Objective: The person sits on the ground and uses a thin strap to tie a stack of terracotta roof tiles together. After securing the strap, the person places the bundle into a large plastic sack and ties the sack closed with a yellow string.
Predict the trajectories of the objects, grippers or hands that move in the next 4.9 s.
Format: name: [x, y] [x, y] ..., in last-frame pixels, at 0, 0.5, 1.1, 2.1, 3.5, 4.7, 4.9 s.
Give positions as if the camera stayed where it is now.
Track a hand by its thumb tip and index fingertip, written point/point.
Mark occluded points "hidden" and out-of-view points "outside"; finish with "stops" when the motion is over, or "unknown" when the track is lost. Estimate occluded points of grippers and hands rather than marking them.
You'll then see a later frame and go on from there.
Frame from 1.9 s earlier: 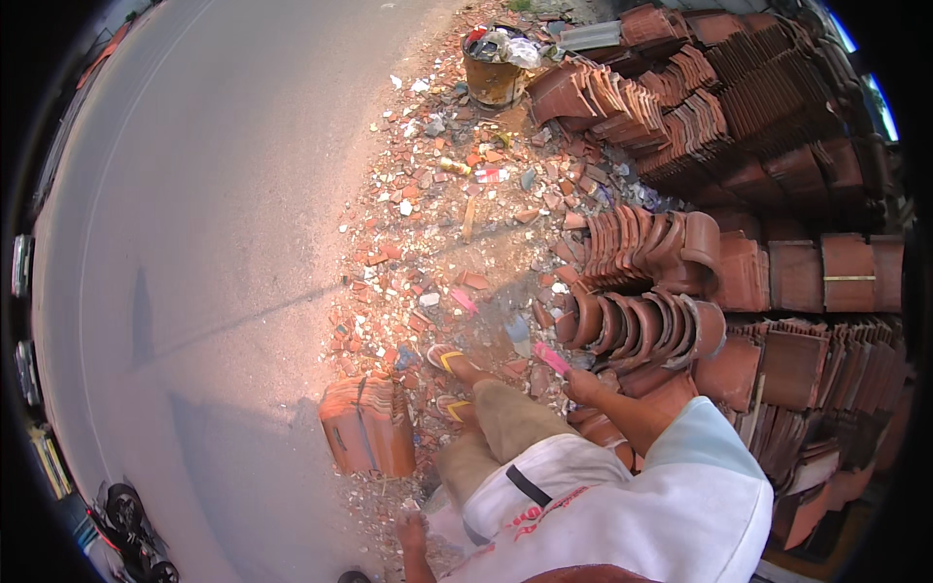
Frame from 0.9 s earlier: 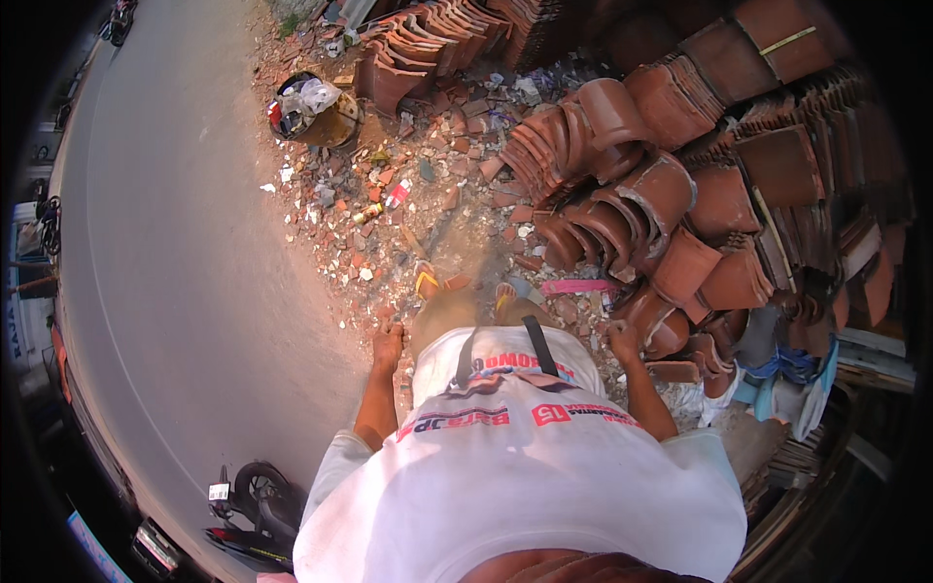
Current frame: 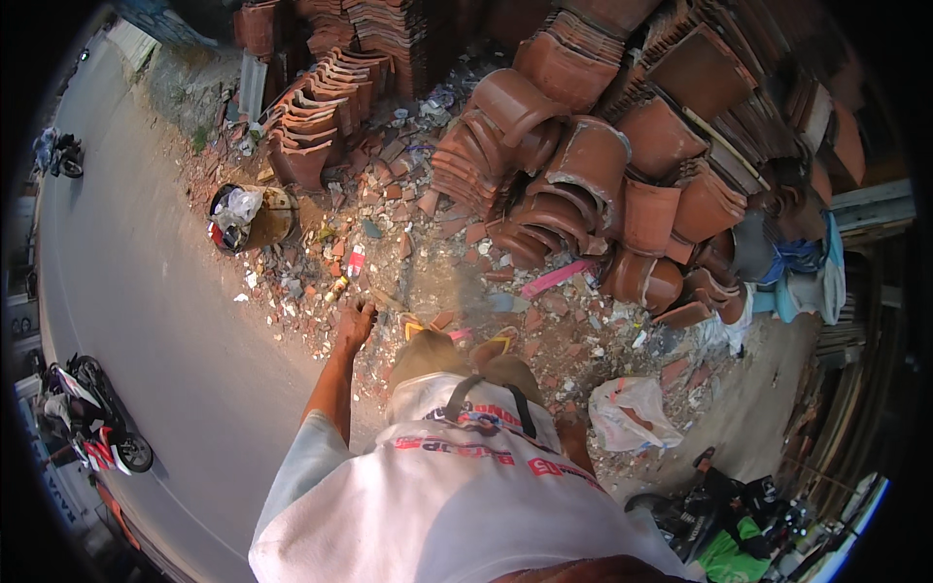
left hand: [369, 304]/[369, 311] [384, 341]/[383, 348] [340, 267]/[343, 275] [525, 221]/[521, 223] [567, 260]/[564, 258] [526, 442]/[536, 424] [526, 441]/[539, 421]
right hand: [558, 419]/[557, 423] [573, 431]/[569, 433] [550, 381]/[549, 384] [405, 402]/[402, 404] [523, 436]/[513, 432] [463, 400]/[467, 402] [451, 397]/[454, 399]

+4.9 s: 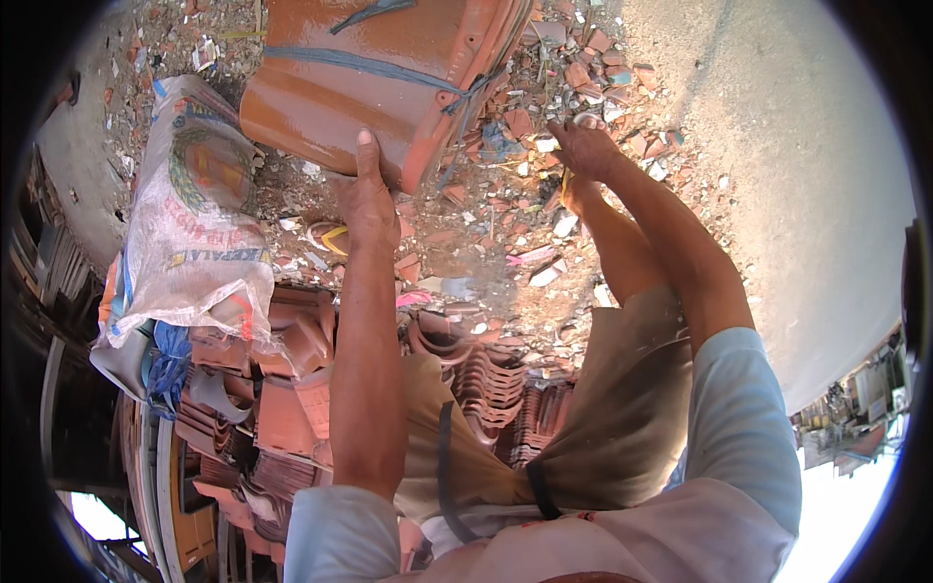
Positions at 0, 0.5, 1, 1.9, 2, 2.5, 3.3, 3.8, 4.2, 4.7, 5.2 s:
strapped bundle of terracotta roof tiles: [379, 80] [383, 82] [380, 66] [371, 63] [371, 64] [351, 87] [285, 110] stops
thin yellow string: hidden [556, 56] [577, 81] outside outside hidden [504, 574] [191, 344] [171, 267] [187, 285] [185, 267]
left hand: [363, 135]/[344, 148] [356, 146]/[358, 146] [355, 135]/[350, 141] [346, 131]/[352, 171] [363, 137]/[363, 178] [399, 129]/[383, 159] [230, 261]/[235, 261] [216, 266]/[208, 273] [209, 281]/[203, 282] [213, 253]/[207, 270] [206, 252]/[202, 266]
right hand: [560, 147]/[553, 126] [547, 72]/[557, 68] [591, 102]/[588, 118] outside outside unknown

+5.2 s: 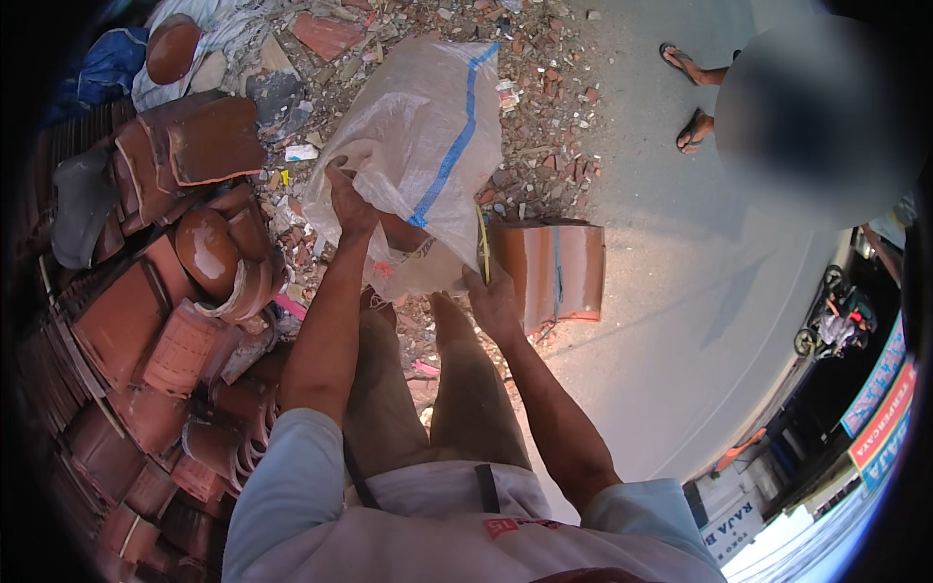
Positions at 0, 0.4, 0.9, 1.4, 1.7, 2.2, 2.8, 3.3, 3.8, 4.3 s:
white woven plastic sack with blue stripe: [413, 157] [411, 168] [399, 162] [396, 168] [401, 172] [396, 177] [396, 173] [398, 186] [395, 192] [393, 181]
thin yellow string: [484, 248] [491, 235] [414, 218] [414, 218] [525, 238] [424, 218] [409, 265] stops
left hand: [382, 179]/[347, 164] [373, 184]/[359, 172] [393, 232]/[368, 209] [396, 215]/[391, 199] [393, 206]/[383, 197] [380, 219]/[383, 205] [384, 236]/[380, 206] [391, 273]/[384, 275] [377, 242]/[371, 232] [365, 253]/[350, 209]
right hand: [466, 270]/[465, 260] [479, 254]/[475, 257] [396, 214]/[400, 215] [404, 218]/[416, 218] [504, 247]/[488, 248] [421, 223]/[418, 218] [406, 217]/[409, 198] [428, 255]/[413, 206] [426, 256]/[422, 236] [417, 251]/[414, 243]

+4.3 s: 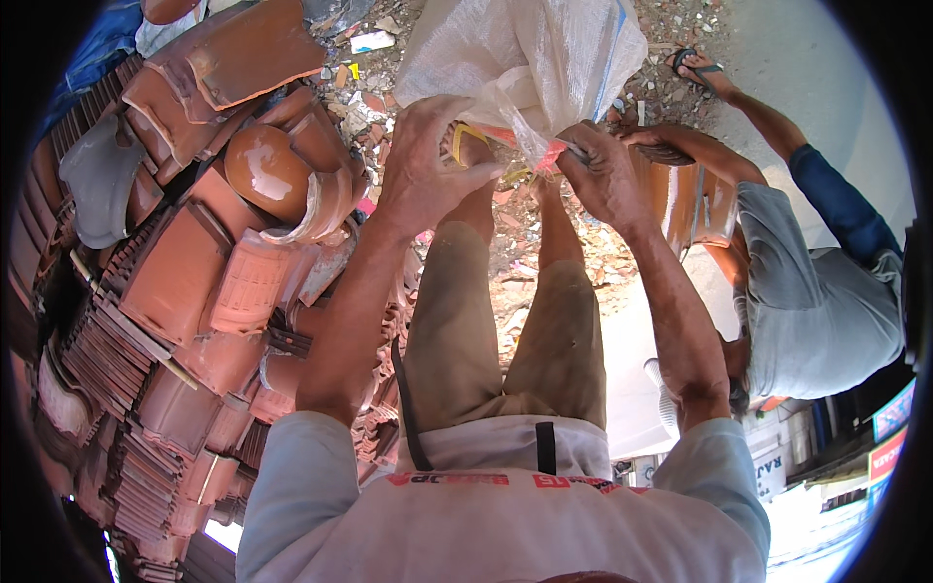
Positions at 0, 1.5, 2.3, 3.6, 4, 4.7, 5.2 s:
white woven plastic sack with blue stripe: [522, 66] [538, 59] [529, 42] [517, 27] [539, 46] [517, 36] [518, 40]
thin yellow string: [515, 176] [515, 176] [528, 139] [514, 179] [611, 181] [535, 164] [504, 149]
left hand: [491, 157]/[469, 100] [525, 132]/[547, 95] [526, 118]/[500, 50] [551, 93]/[555, 64] [534, 80]/[536, 61] [537, 83]/[547, 41] [565, 125]/[556, 69]
right hand: [559, 156]/[554, 145] [514, 122]/[550, 56] [552, 98]/[564, 62] [532, 122]/[570, 90] [673, 200]/[702, 202] [561, 103]/[554, 71] [549, 90]/[575, 90]

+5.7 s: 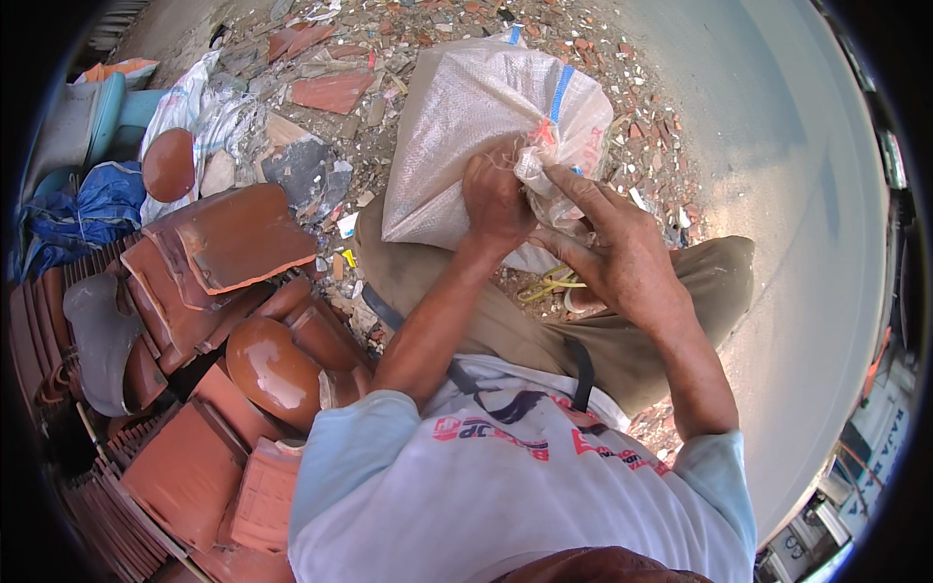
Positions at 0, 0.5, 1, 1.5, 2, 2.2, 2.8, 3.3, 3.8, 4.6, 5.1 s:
white woven plastic sack with blue stripe: [493, 138] [501, 152] [515, 170] [501, 175] [518, 166] [509, 170] [497, 176] [512, 183] [499, 158] [512, 188] [504, 190]
thin yellow string: [551, 286] [586, 265] [578, 293] [624, 230] [580, 292] [578, 293] [585, 284] [595, 280] [589, 277] [750, 229] [604, 240]
left hand: [557, 181]/[542, 153] [533, 226]/[523, 182] [535, 226]/[488, 171] [480, 157]/[477, 147] [545, 301]/[527, 222] [543, 257]/[520, 198] [522, 174]/[522, 156] [530, 183]/[529, 180] [520, 208]/[530, 214] [499, 226]/[516, 206] [515, 185]/[522, 163]
right hand: [546, 239]/[564, 175] [593, 174]/[583, 143] [562, 216]/[563, 181] [532, 211]/[535, 186] [557, 215]/[552, 190] [562, 225]/[555, 198] [567, 217]/[572, 198] [599, 203]/[607, 181] [594, 210]/[605, 194] [816, 218]/[782, 224] [618, 241]/[609, 249]

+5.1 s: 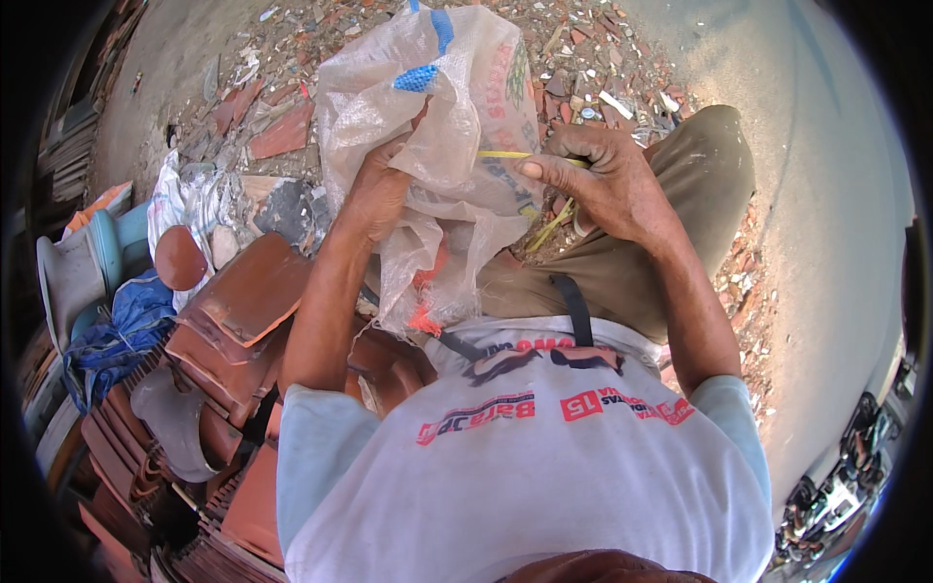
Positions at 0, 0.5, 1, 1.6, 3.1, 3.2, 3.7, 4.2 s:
white woven plastic sack with blue stripe: [434, 153] [431, 159] [434, 144] [436, 160] [440, 203] [444, 199] stops
thin yellow string: [532, 157] [508, 170] [485, 171] [484, 151] [448, 133] [460, 129] [464, 115] [453, 131]
left hand: [438, 144]/[444, 120] [418, 147]/[432, 130] [416, 156]/[421, 130] [421, 158]/[433, 129] [366, 176]/[374, 170] [375, 181]/[375, 178] [380, 191]/[378, 187] [373, 187]/[382, 179]
right hand: [539, 152]/[549, 164] [528, 189]/[523, 173] [513, 191]/[511, 171] [514, 162]/[516, 157] [453, 145]/[448, 127] [462, 142]/[458, 120] [476, 129]/[466, 105] [464, 141]/[463, 126]

